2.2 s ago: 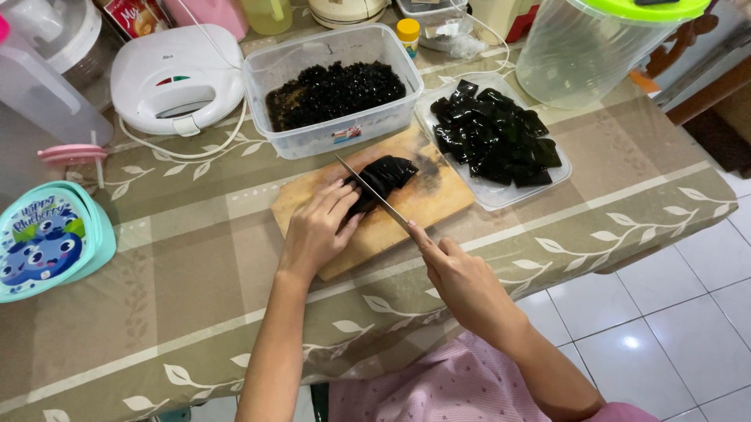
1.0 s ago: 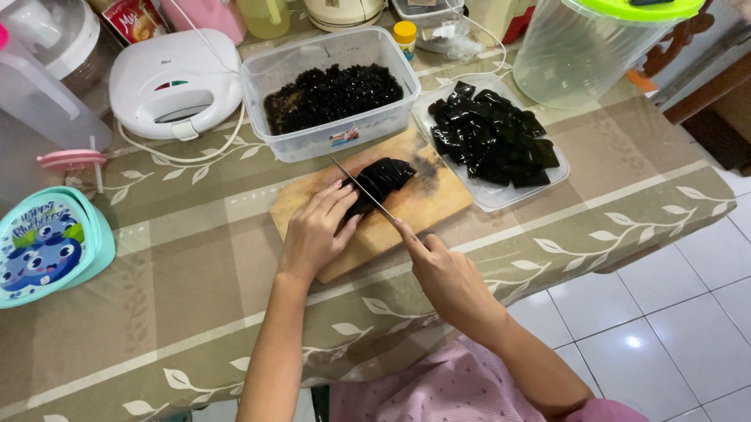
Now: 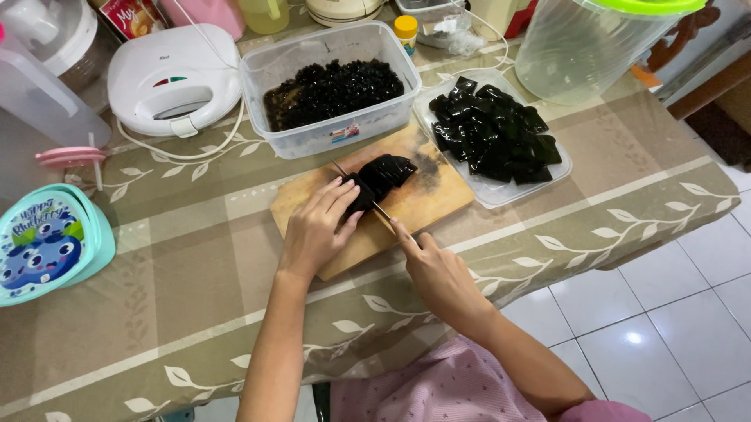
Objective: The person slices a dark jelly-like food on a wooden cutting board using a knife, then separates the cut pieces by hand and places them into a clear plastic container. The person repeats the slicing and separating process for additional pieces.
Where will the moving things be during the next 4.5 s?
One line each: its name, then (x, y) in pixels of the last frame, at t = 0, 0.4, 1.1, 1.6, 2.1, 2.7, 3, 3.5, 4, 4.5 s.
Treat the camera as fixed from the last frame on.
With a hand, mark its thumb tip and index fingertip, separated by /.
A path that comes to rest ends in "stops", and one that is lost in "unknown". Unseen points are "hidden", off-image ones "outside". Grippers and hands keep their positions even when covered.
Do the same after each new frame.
kitchen knife: (386, 217) (395, 226) (406, 214) (394, 214) (392, 215) (390, 214) (388, 214) (386, 215) (385, 218) (388, 222)
right hand: (416, 261)/(393, 217) (434, 275)/(408, 231) (439, 265)/(422, 224) (430, 264)/(409, 225) (427, 265)/(407, 225) (426, 268)/(403, 226) (425, 267)/(399, 221) (423, 269)/(398, 222) (418, 265)/(393, 221) (424, 270)/(399, 228)

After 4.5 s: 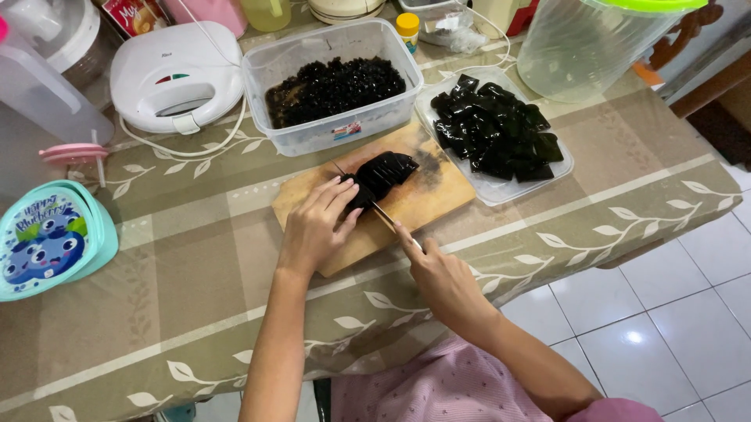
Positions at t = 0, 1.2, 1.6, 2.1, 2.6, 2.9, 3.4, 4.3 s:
kitchen knife: (388, 219) (394, 213) (392, 213) (393, 217) (391, 216) (388, 215) (387, 218) (405, 230)
right hand: (424, 267)/(400, 225) (425, 260)/(407, 221) (424, 262)/(404, 221) (427, 266)/(407, 221) (430, 267)/(405, 221) (424, 266)/(399, 221) (422, 267)/(396, 223) (437, 273)/(420, 242)

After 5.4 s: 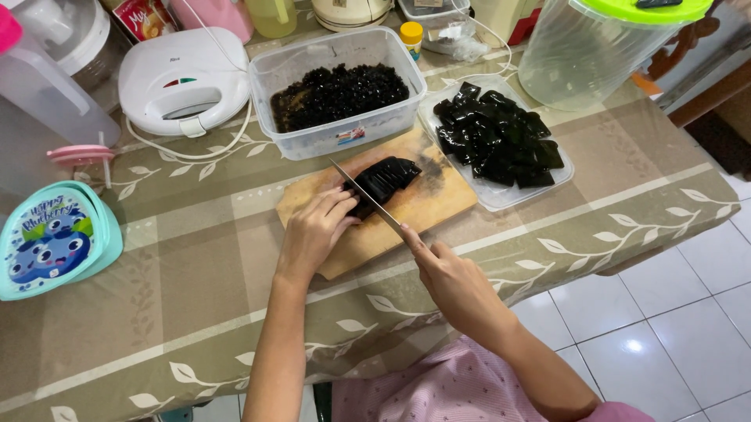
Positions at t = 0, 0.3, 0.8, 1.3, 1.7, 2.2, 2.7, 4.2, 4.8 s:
right hand: (423, 266)/(402, 229) (424, 267)/(402, 227) (428, 268)/(403, 225) (423, 268)/(399, 228) (416, 263)/(391, 223) (437, 284)/(410, 243) (434, 269)/(417, 231) (418, 268)/(394, 225) (422, 273)/(396, 226)

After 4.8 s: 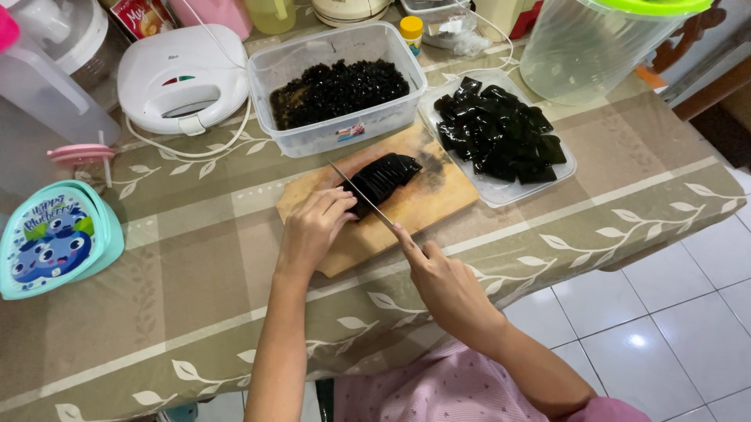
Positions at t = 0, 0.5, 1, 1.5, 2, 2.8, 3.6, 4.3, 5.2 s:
kitchen knife: (385, 218) (382, 218) (386, 227) (405, 226) (388, 223) (386, 224) (380, 222) (375, 222) (399, 236)
right hand: (423, 270)/(397, 223) (416, 265)/(390, 220) (426, 276)/(401, 235) (439, 276)/(424, 235) (420, 272)/(407, 229) (427, 277)/(401, 232) (426, 276)/(395, 229) (413, 272)/(387, 229) (434, 280)/(417, 246)

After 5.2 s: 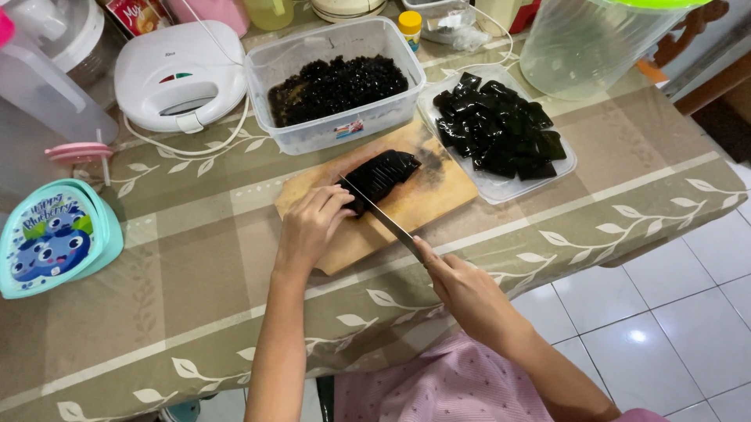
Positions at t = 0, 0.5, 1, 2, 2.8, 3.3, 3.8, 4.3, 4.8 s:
kitchen knife: (399, 232) (386, 226) (386, 220) (379, 219) (373, 214) stops
right hand: (434, 276)/(417, 243) (423, 271)/(400, 234) (425, 267)/(401, 230) (413, 267)/(393, 228) (413, 271)/(389, 224) (414, 272)/(386, 223) (410, 267)/(381, 223) stops

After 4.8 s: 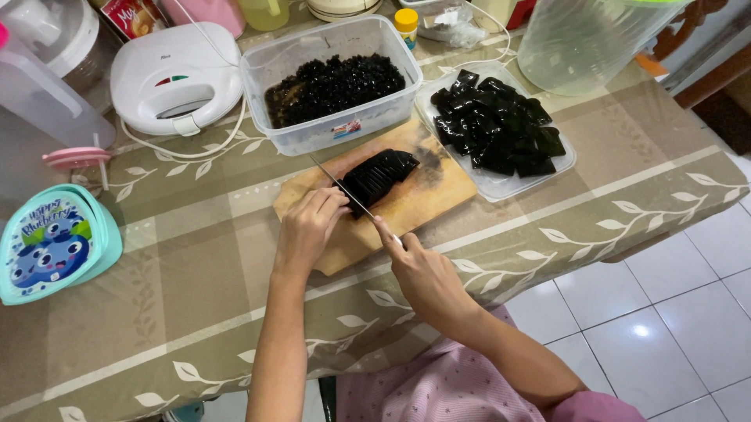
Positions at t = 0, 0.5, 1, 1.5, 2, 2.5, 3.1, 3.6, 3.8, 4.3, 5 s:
kitchen knife: (367, 212) (368, 214) (377, 222) (431, 252) (435, 246) (397, 246) (390, 241) stops
block of black grass jelly: (377, 177) (377, 177) (375, 177) (375, 178) (371, 188) (372, 195) (375, 201) (377, 200) (373, 201) (366, 203) (366, 202)
left hand: (348, 207)/(345, 204) (349, 207)/(345, 204) (348, 205)/(345, 201) (353, 210)/(347, 198) (373, 231)/(338, 170) (367, 239)/(346, 180) (359, 236)/(334, 197) (349, 229)/(336, 208) (350, 228)/(339, 204) (337, 219)/(333, 218) (341, 216)/(335, 209)
right hand: (406, 261)/(379, 218) (397, 259)/(373, 222) (418, 269)/(391, 229) (493, 298)/(454, 259) (491, 249)/(475, 238) (434, 234)/(417, 226) (426, 231)/(410, 222) (428, 227)/(413, 218) (400, 225)/(390, 201) (372, 232)/(352, 196) (349, 219)/(346, 208)

